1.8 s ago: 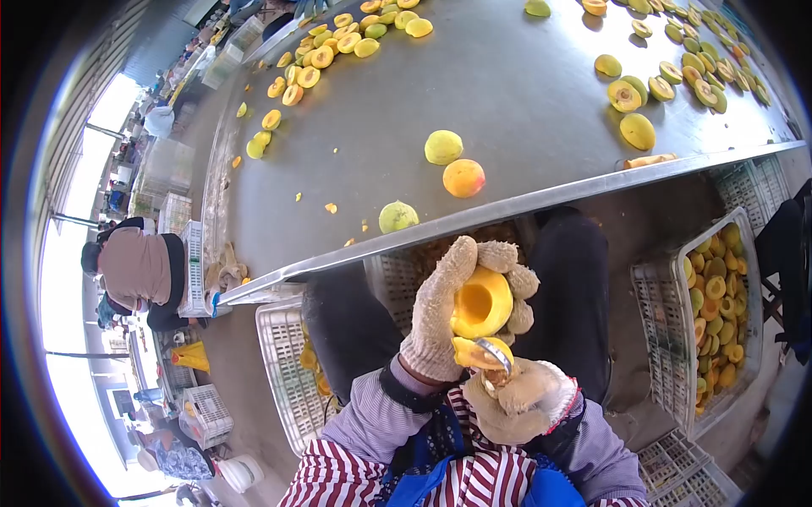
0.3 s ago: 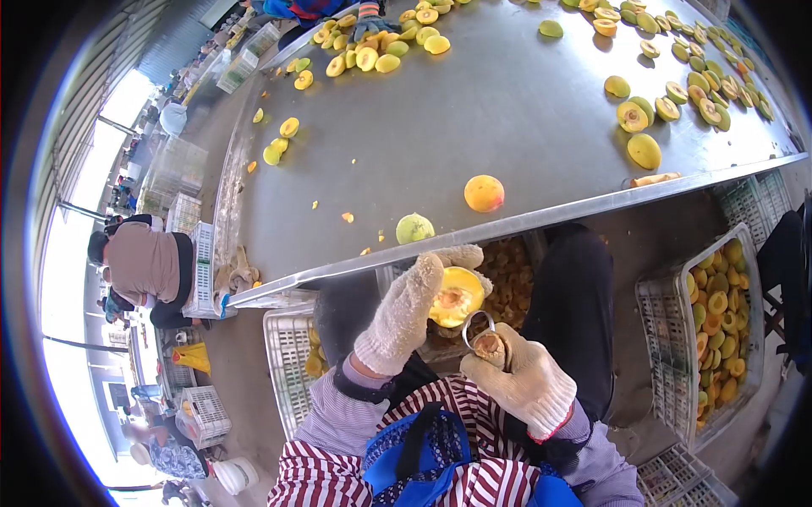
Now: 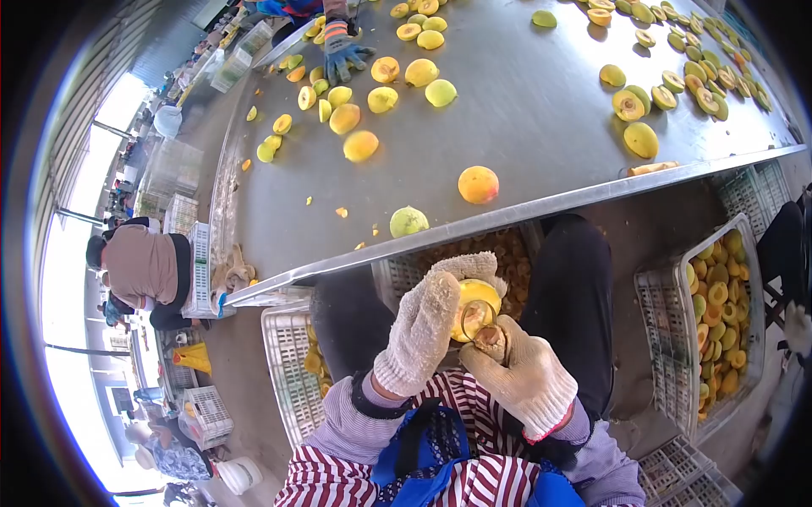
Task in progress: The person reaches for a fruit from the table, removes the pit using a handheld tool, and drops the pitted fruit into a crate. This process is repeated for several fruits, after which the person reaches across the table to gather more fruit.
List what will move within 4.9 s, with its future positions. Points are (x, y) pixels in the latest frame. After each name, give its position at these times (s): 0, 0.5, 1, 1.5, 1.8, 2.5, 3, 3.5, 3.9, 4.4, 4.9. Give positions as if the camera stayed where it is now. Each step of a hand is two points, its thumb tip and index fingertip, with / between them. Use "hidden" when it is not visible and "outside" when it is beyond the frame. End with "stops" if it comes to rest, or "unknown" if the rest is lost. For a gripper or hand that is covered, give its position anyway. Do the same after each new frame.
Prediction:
metal loop pitting tool: (485, 332) (498, 347) hidden hidden hidden (500, 358) (473, 350) (481, 320) (507, 312) (490, 321) (498, 342)
yellow-green peach half: (475, 308) (510, 305) (505, 320) (499, 330) (496, 337) (488, 353) (448, 267) hidden hidden hidden hidden
orange-red peach half: (478, 185) (478, 185) (478, 185) (478, 185) (478, 185) (478, 185) (478, 185) (478, 185) (489, 180) (473, 286) (501, 301)
left hand: (443, 283)/(486, 261) (497, 286)/(514, 279) (522, 325)/(519, 275) (546, 316)/(551, 279) (511, 292)/(515, 280) (485, 309)/(530, 310) (444, 232)/(471, 236) (362, 244)/(357, 217) (493, 190)/(481, 166) (434, 266)/(475, 237) (474, 297)/(493, 259)
right hand: (464, 361)/(477, 343) (471, 368)/(474, 375) (483, 368)/(486, 381) (512, 379)/(518, 389) (472, 357)/(480, 374) (508, 382)/(503, 401) (461, 381)/(473, 390) (460, 347)/(469, 352) (484, 339)/(491, 342) (468, 351)/(482, 331) (469, 358)/(474, 346)

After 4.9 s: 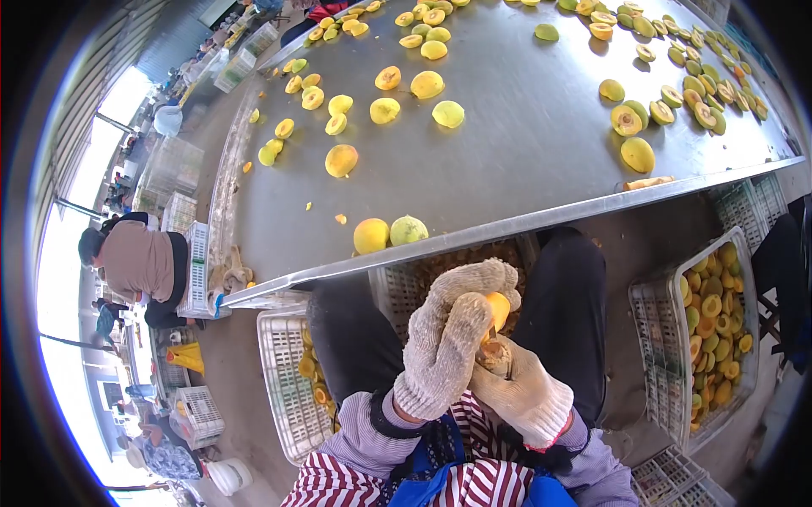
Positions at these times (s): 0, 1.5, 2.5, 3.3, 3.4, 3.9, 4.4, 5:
metal loop pitting tool: (492, 350) (456, 348) (456, 338) (469, 359) (469, 362) (467, 376) (465, 389) (445, 353)
golden peach half: (370, 236) (378, 238) (440, 316) (478, 321) (482, 327) (479, 354) (493, 330) hidden
pale green peach half: (409, 231) (409, 231) (409, 231) (409, 231) (409, 231) (409, 231) (409, 231) (416, 247)
left hand: (470, 306)/(489, 270) (358, 249)/(357, 226) (390, 292)/(447, 271) (456, 307)/(472, 285) (460, 304)/(477, 286) (504, 350)/(510, 310) (469, 291)/(494, 284) (403, 253)/(412, 229)
right hand: (464, 365)/(469, 353) (442, 373)/(459, 385) (433, 359)/(459, 349) (439, 377)/(442, 384) (441, 380)/(445, 389) (467, 400)/(462, 406) (454, 414)/(454, 412) (429, 382)/(447, 388)

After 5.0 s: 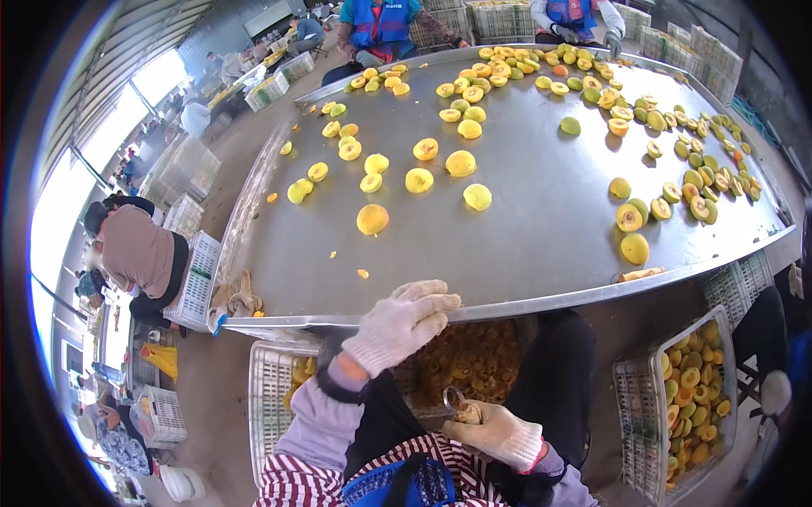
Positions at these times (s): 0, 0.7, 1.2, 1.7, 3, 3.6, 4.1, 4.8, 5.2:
metal loop pitting tool: (461, 406) (481, 391) (486, 390) (496, 402) (503, 390) (522, 402) (503, 419) (477, 441) (490, 392)
pale green peach half: (439, 315) (455, 341) (474, 365) (497, 371) (494, 374) (502, 381) (510, 386) (502, 362) (320, 354)
peach pit with flesh: hidden hidden hidden hidden hidden hidden hidden (461, 439) (491, 383)
left hand: (435, 318)/(444, 300) (431, 300)/(472, 309) (457, 344)/(480, 322) (492, 370)/(508, 347) (489, 351)/(507, 337) (526, 388)/(531, 357) (540, 389)/(551, 363) (497, 322)/(534, 336) (328, 348)/(323, 322)
right hand: (446, 428)/(458, 435) (458, 408)/(470, 404) (466, 407)/(479, 399) (466, 416)/(466, 414) (478, 404)/(481, 393) (490, 418)/(486, 428) (514, 424)/(502, 429) (475, 456)/(464, 456) (473, 413)/(485, 425)

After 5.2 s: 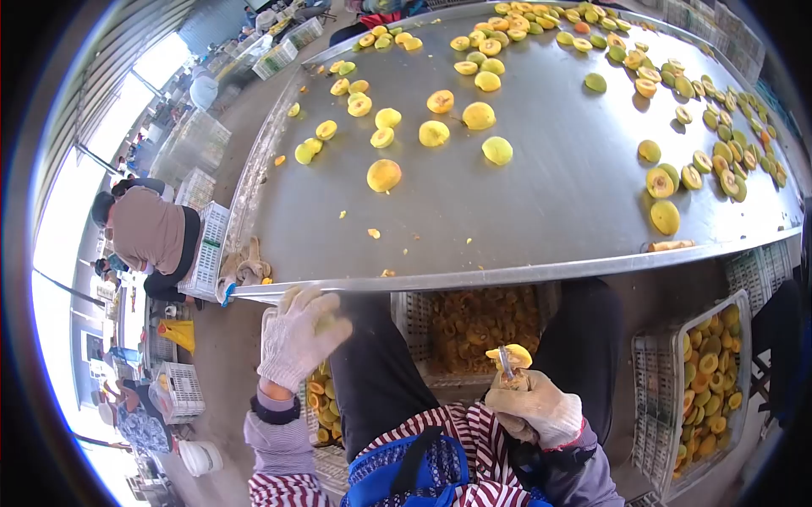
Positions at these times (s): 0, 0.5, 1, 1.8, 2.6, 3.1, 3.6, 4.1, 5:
metal loop pitting tool: (509, 370) (561, 207) (531, 191) (538, 193) (599, 195) (667, 238) (677, 246) (673, 246) (631, 232)
peach pit with flesh: (510, 356) (565, 201) (538, 136) (538, 136) (496, 283) hidden hidden hidden hidden
yellow peach half: (387, 118) (387, 118) (389, 112) (465, 183) hidden hidden hidden hidden hidden
small yellow peach half: (382, 138) (382, 138) (383, 137) (433, 193) (433, 193) hidden hidden hidden hidden
orange-fleshed peach half: (440, 101) (440, 101) (440, 101) (504, 143) (475, 173) (475, 173) (475, 173) hidden hidden
large yellow peach half: (478, 117) (478, 117) (478, 117) (504, 177) (508, 224) (508, 224) hidden hidden hidden
yellow-green peach half: (497, 151) (497, 151) (497, 151) (499, 215) (510, 257) (510, 257) (510, 257) hidden hidden
large golden peach half: (664, 217) (664, 217) (664, 217) (664, 217) (664, 217) (664, 217) (632, 222) hidden hidden
peach half with pit: (658, 183) (658, 183) (658, 183) (658, 183) (658, 183) (670, 181) (651, 186) (618, 193) hidden
yellow peach half: (648, 151) (648, 151) (648, 151) (648, 151) (648, 151) (660, 148) (670, 149) (670, 149) (572, 197)
left hand: (333, 317)/(327, 288) (349, 220)/(348, 194) (400, 116)/(388, 102) (509, 162)/(517, 144) (507, 239)/(519, 232) (675, 195)/(678, 166) (667, 224)/(684, 199) (637, 206)/(634, 201) (561, 222)/(586, 197)
right hand: (489, 394)/(501, 407) (533, 220)/(541, 235) (512, 205)/(519, 219) (514, 205)/(520, 217) (577, 193)/(571, 207) (648, 220)/(641, 233) (661, 229)/(656, 239) (659, 230)/(651, 245) (623, 229)/(611, 238)

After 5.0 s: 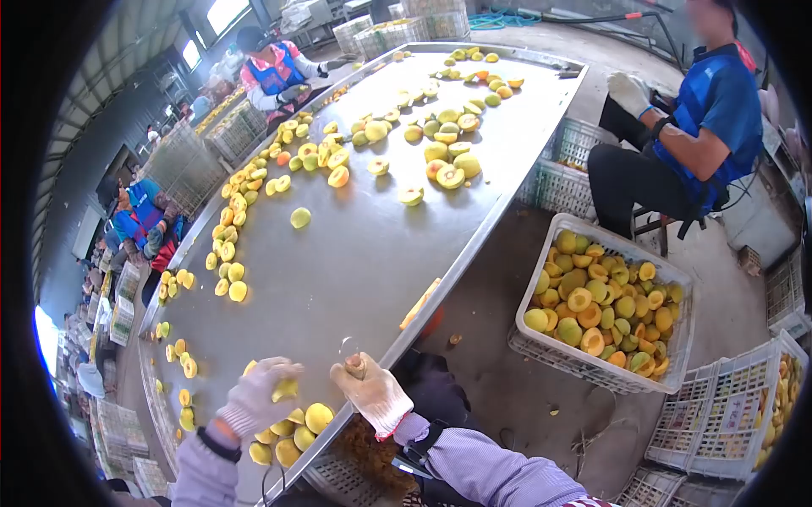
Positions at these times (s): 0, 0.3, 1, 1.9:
metal loop pitting tool: (351, 357) (355, 365) outside hidden
yellow peach half: (285, 387) outside outside outside
left hand: (293, 406)/(295, 376) outside/(243, 505) outside outside
right hand: (336, 369)/(345, 372) (337, 386)/(352, 373) outside outside

